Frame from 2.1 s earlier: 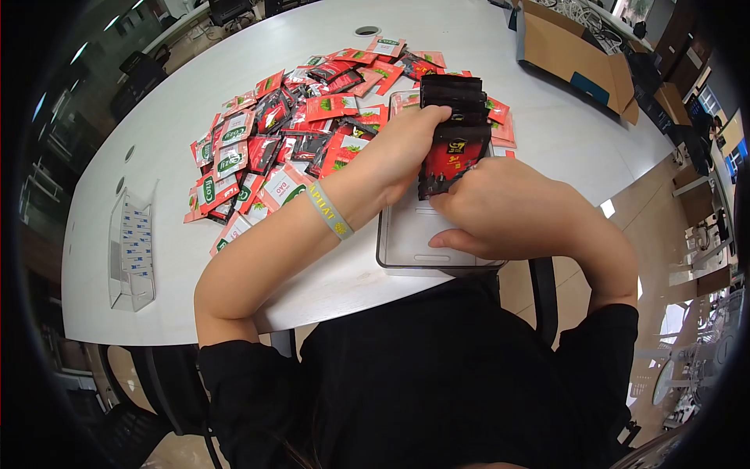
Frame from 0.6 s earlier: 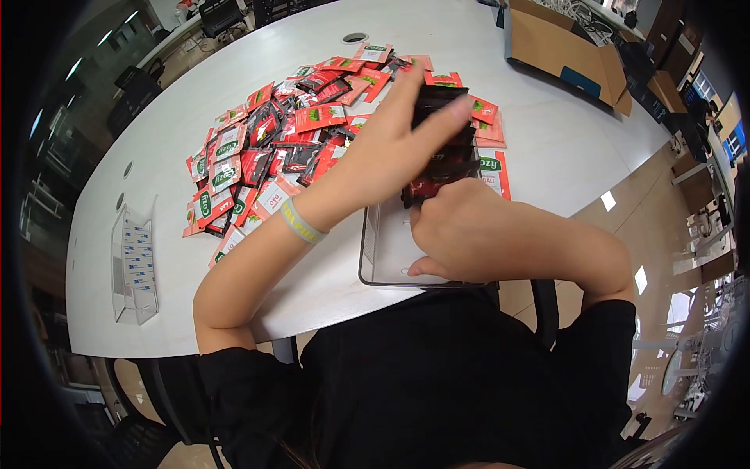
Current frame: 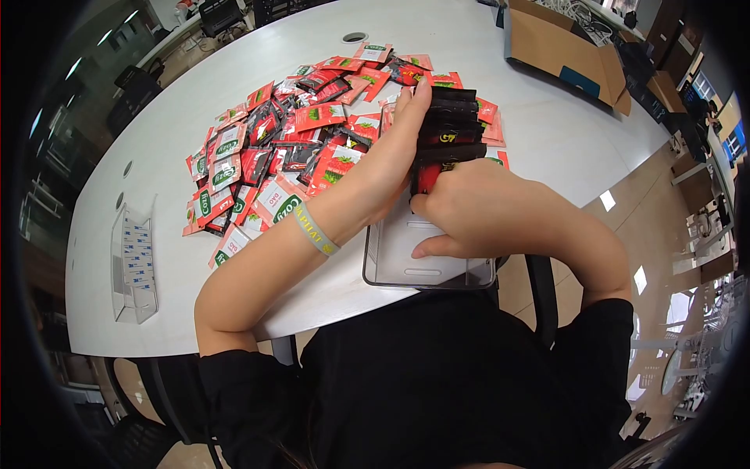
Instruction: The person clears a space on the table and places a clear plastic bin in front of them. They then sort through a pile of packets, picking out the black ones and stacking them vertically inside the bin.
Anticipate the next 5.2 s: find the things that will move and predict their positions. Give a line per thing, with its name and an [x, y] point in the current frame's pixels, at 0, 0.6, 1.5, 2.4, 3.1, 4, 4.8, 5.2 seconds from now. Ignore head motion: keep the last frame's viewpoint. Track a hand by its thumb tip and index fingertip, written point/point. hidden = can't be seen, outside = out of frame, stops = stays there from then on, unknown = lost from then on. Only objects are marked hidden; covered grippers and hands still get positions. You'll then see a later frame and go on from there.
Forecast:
clear plastic bin: [430, 205] [428, 211] [411, 206] stops
stack of black coffee packets: [448, 138] [435, 151] [416, 156] stops
black and red coffee packet: [408, 73] [408, 73] [401, 78] [416, 41] [410, 201] [422, 251] stops
left hand: [423, 81]/[445, 95] [397, 87]/[425, 93] [396, 110]/[365, 74] [410, 107]/[381, 59] [358, 78]/[394, 76] [358, 133]/[341, 114] [343, 132]/[328, 114] [341, 131]/[325, 111]
right hand: [423, 250]/[450, 216] [465, 215]/[476, 180] [408, 97]/[420, 88] [433, 48]/[419, 39] [465, 189]/[421, 183] [415, 102]/[410, 94] [388, 75]/[391, 73] [377, 80]/[391, 73]

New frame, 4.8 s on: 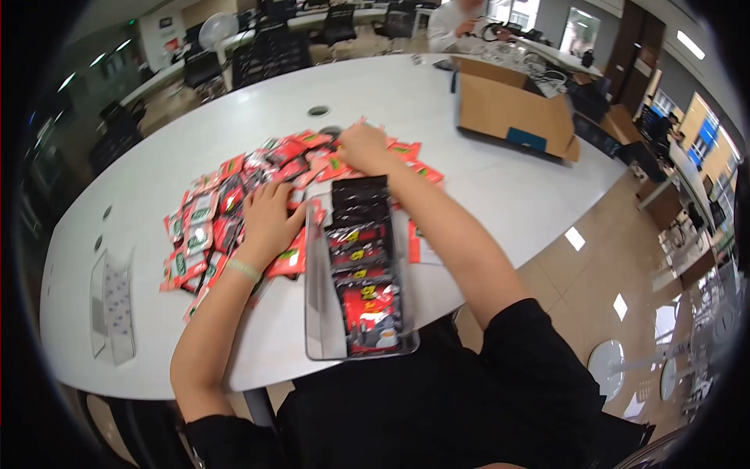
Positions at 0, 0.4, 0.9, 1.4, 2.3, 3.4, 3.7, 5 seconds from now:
black and red coffee packet: hidden [343, 139] [342, 146] [341, 148] [326, 149] [290, 168] [263, 166] [270, 163]
black and red coffee packet: hidden hidden hidden hidden hidden hidden [293, 160] [275, 160]
left hand: [304, 207]/[291, 190] [302, 206]/[288, 187] [302, 210]/[290, 190] [301, 207]/[289, 189] [307, 199]/[278, 167] [294, 194]/[293, 167] [273, 179]/[271, 163] [278, 178]/[258, 155]
right hand: [345, 151]/[348, 149] [336, 156]/[349, 148] [345, 156]/[349, 154] [340, 158]/[350, 152] [330, 116]/[331, 127] [302, 140]/[294, 140] [304, 184]/[298, 159] [299, 174]/[298, 176]

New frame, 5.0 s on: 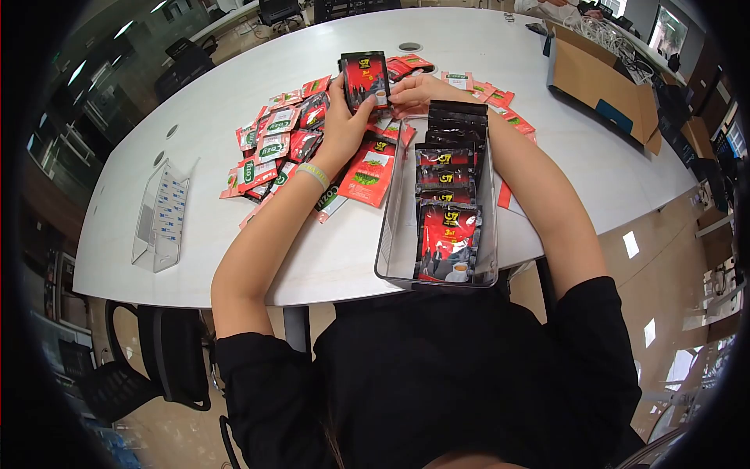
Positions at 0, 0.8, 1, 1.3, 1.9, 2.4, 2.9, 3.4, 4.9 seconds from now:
black and red coffee packet: [362, 82] [400, 46] [413, 140] [447, 243] [447, 238] [447, 238] [447, 238] [447, 238] hidden
black and red coffee packet: [368, 80] [405, 46] [418, 141] [449, 244] [449, 238] [449, 238] [449, 238] [449, 238] hidden
black and red coffee packet: hidden hidden hidden hidden hidden [322, 106] [372, 65] [476, 155] [459, 216]
left hand: [369, 98]/[349, 74] [388, 102]/[350, 62] [395, 113]/[372, 74] [398, 119]/[380, 73] [396, 120]/[371, 105] [316, 116]/[312, 113] [361, 50]/[365, 26] [409, 61]/[412, 78] [436, 141]/[439, 139]
right hand: [391, 98]/[389, 100] [428, 26]/[434, 20] [447, 119]/[440, 94] [460, 228]/[448, 197] [458, 124]/[464, 115] [488, 72]/[491, 84] [438, 109]/[446, 54] [497, 106]/[501, 98] [444, 328]/[459, 257]

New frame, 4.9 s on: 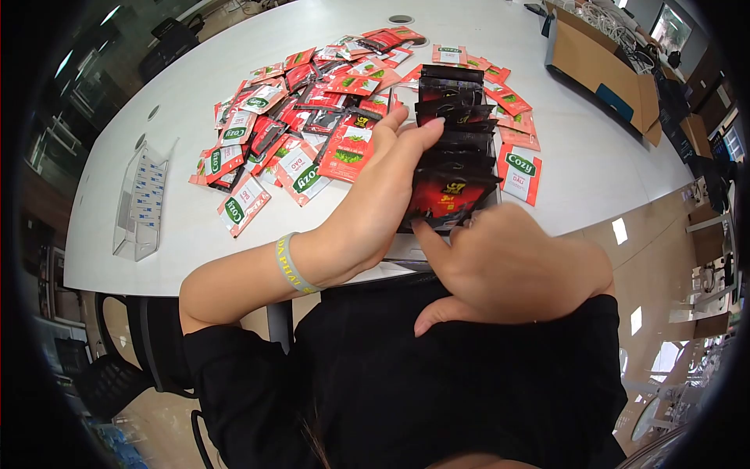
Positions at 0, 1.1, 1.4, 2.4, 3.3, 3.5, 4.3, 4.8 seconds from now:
clear plastic bin: [443, 188] [441, 166] [441, 162] [442, 167] [437, 181] [437, 179] [426, 177] [426, 177]
stack of black coffee packets: [454, 123] [460, 106] [462, 104] [466, 101] [460, 114] [458, 116] [432, 115] [432, 115]
black and red coffee packet: [449, 199] [446, 186] [441, 185] [430, 166] [444, 206] [439, 224] [435, 219] [435, 219]
left hand: [424, 114]/[428, 113] [433, 79]/[469, 97] [428, 81]/[469, 103] [443, 94]/[470, 114] [434, 99]/[467, 112] [430, 99]/[470, 111] [319, 77]/[327, 74] [325, 127]/[295, 117]
right hand: [429, 322]/[447, 244] [454, 293]/[447, 237] [427, 307]/[455, 233] [432, 233]/[460, 211] [513, 81]/[502, 60] [504, 57]/[488, 44] [445, 16]/[426, 31] [458, 23]/[427, 52]

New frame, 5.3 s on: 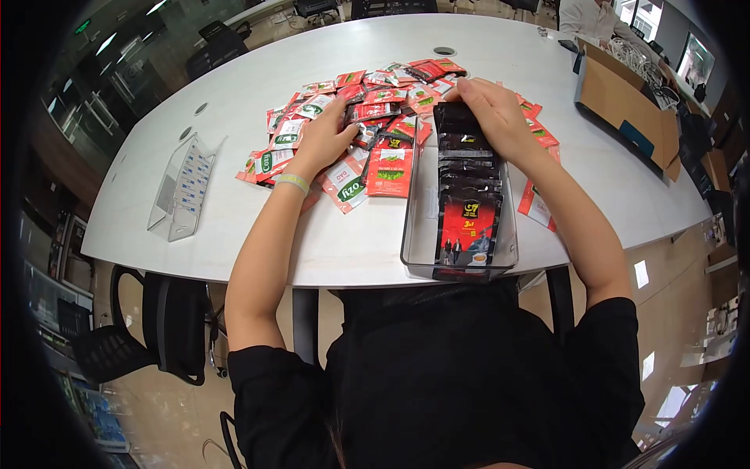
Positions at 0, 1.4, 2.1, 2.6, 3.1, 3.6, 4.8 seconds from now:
black and red coffee packet: [347, 117] [460, 126] [463, 234] [457, 230] [457, 230] [457, 230] hidden
black and red coffee packet: hidden hidden hidden [358, 124] [367, 111] [444, 138] [470, 226]
left hand: [358, 126]/[345, 102] [412, 140]/[421, 147] [429, 165]/[432, 157] [378, 133]/[358, 123] [367, 116]/[353, 96] [412, 144]/[407, 125] [435, 168]/[436, 173]
right hand: [462, 84]/[454, 104] [481, 115]/[474, 79] [476, 195]/[467, 149] [521, 103]/[551, 50] [518, 129]/[527, 109] [452, 159]/[445, 110] [483, 208]/[485, 188]

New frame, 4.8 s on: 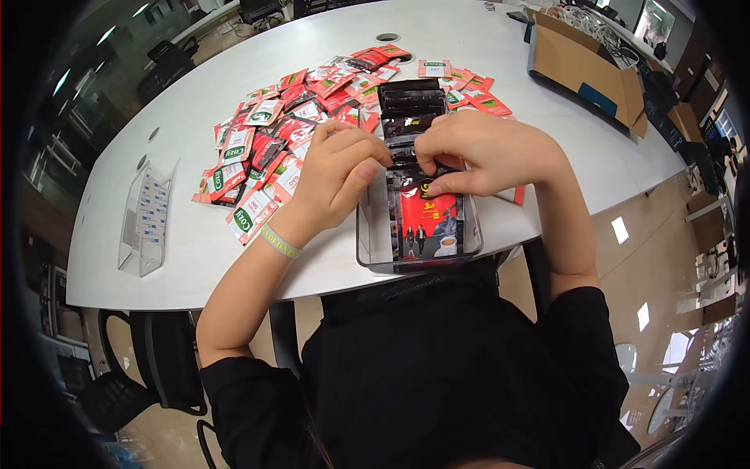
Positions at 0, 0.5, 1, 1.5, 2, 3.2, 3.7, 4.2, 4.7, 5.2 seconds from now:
clear plastic bin: [417, 185] [417, 185] [420, 185] [418, 176] [414, 163] [423, 159] [424, 155] [423, 166] [423, 165] [428, 162]
stack of black coffee packets: [411, 122] [411, 122] [411, 115] [407, 116] [413, 105] [428, 93] [434, 92] [418, 97] stops
black and red coffee packet: [428, 215] [429, 212] [431, 216] [423, 199] [416, 182] [423, 177] [422, 175] [423, 178] [423, 177] [431, 179]
left hand: [378, 160]/[383, 164] [387, 155]/[393, 148] [377, 149]/[392, 128] [407, 174]/[369, 106] [360, 60]/[409, 86] [365, 47]/[415, 78] [377, 50]/[418, 83] [367, 76]/[412, 82] [378, 78]/[424, 87] [376, 69]/[411, 77]
right hand: [439, 194]/[438, 172] [439, 224]/[416, 155] [456, 222]/[402, 154] [452, 187]/[390, 117] [444, 181]/[388, 104] [448, 184]/[403, 93] [446, 181]/[408, 94] [442, 146]/[392, 93] [446, 166]/[398, 99] [454, 172]/[401, 105]

